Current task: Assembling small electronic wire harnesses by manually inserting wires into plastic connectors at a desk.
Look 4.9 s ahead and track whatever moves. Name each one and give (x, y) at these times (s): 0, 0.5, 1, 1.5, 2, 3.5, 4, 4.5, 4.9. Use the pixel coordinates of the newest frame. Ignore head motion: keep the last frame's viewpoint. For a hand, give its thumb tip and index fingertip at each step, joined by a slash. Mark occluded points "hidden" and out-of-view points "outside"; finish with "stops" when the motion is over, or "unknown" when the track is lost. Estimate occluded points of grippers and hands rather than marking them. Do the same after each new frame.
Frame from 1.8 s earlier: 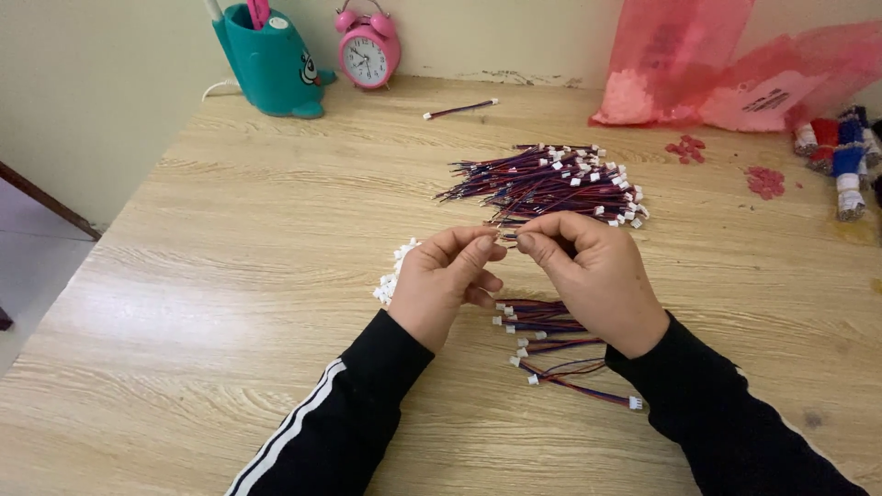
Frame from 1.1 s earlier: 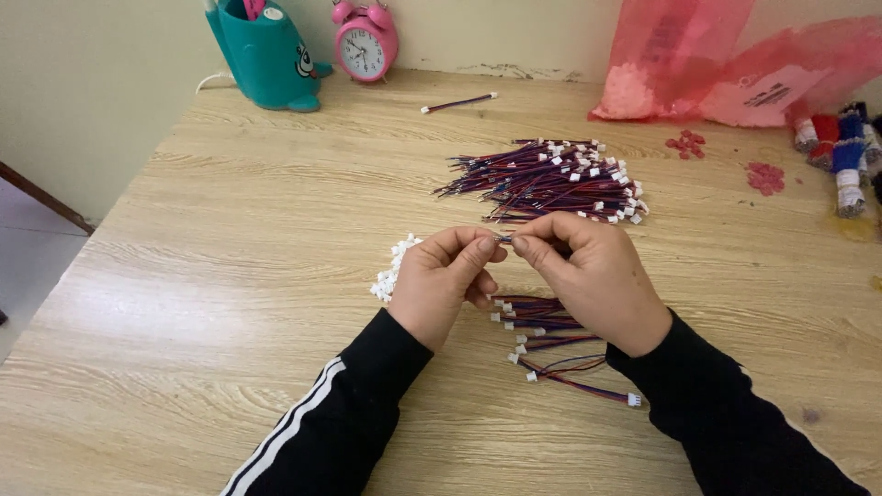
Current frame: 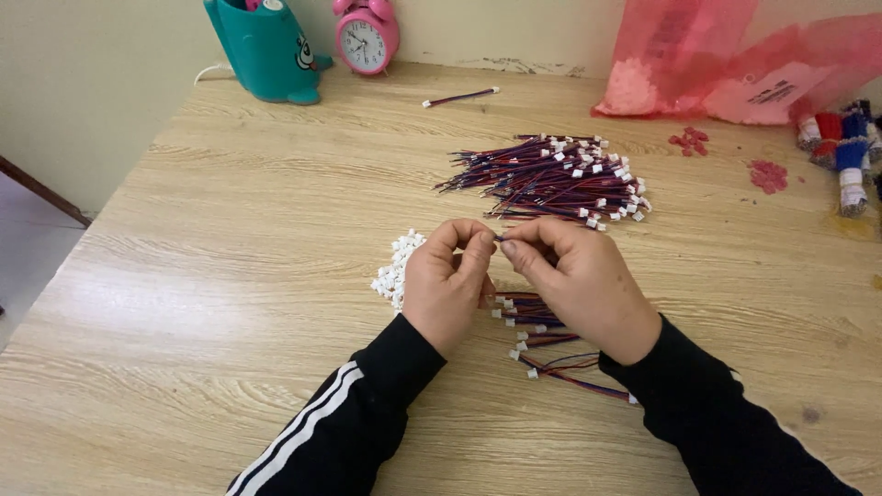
red, blue and black wire harness: (502, 240) (501, 240) (514, 238) (510, 244) (509, 243) (518, 247) (515, 265) stops
left hand: (480, 234)/(490, 244) (485, 236)/(493, 246) (471, 224)/(485, 226) (492, 235)/(498, 238) (492, 241)/(494, 239) (479, 241)/(470, 244) (486, 243)/(501, 250) (492, 246)/(504, 254) (494, 249)/(506, 251)
right hand: (510, 237)/(498, 240) (510, 240)/(502, 242) (525, 241)/(517, 246) (523, 246)/(514, 250) (523, 249)/(514, 253) (526, 248)/(525, 260) (526, 266)/(520, 274) stops

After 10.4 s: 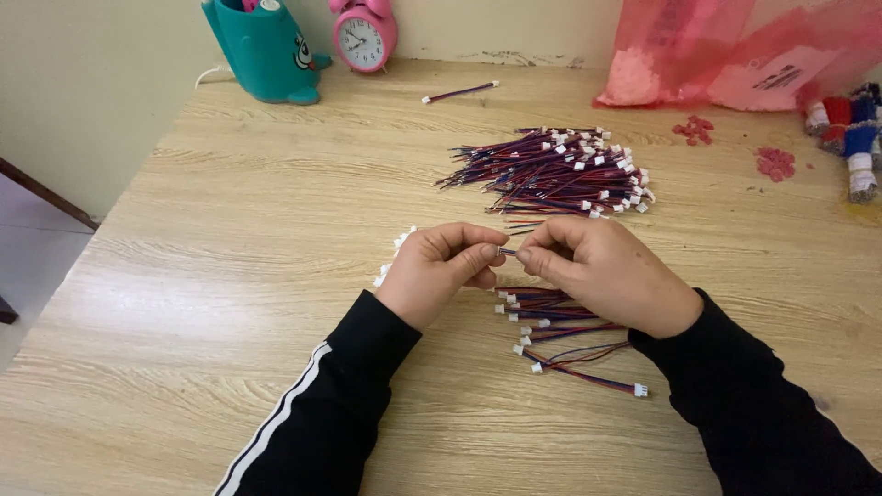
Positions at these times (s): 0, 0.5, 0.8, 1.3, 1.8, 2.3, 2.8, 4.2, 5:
red, blue and black wire harness: (513, 252) (514, 252) (509, 252) (511, 253) (516, 260) (516, 258) (514, 261) (518, 255) (541, 277)
right hand: (524, 253)/(520, 258) (523, 255)/(521, 264) (519, 252)/(516, 259) (520, 251)/(515, 261) (530, 262)/(523, 267) (528, 256)/(522, 260) (518, 269)/(522, 270) (528, 259)/(524, 267) (560, 236)/(554, 244)

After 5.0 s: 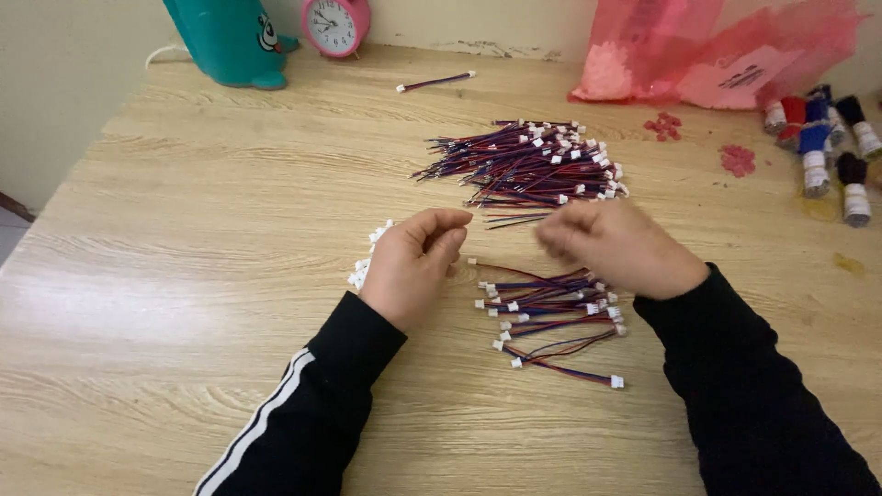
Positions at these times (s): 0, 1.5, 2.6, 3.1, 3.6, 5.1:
red, blue and black wire harness: (528, 218) (519, 233) (513, 222) (512, 234) (493, 228) (478, 225)
left hand: (462, 236)/(468, 223) (481, 246)/(484, 234) (465, 242)/(469, 245) (465, 243)/(466, 254) (453, 223)/(462, 225) (452, 219)/(459, 226)
right hand: (540, 232)/(533, 239) (533, 220)/(525, 224) (556, 210)/(553, 230) (526, 225)/(527, 187) (504, 226)/(502, 236) (484, 223)/(472, 222)

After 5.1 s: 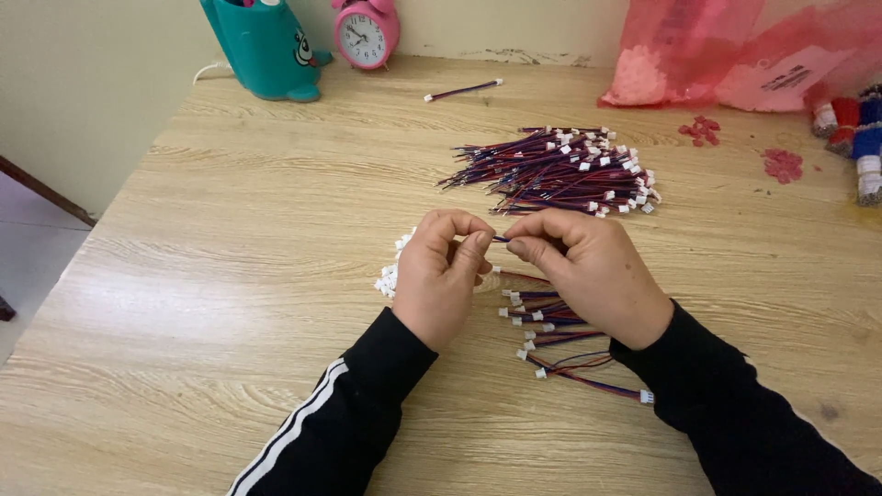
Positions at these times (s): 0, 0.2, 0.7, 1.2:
left hand: (480, 230)/(487, 236) (481, 230)/(488, 231) (489, 232)/(496, 237) (497, 241)/(501, 247)
right hand: (512, 234)/(500, 233) (515, 232)/(502, 228) (525, 230)/(514, 231) (522, 244)/(522, 257)

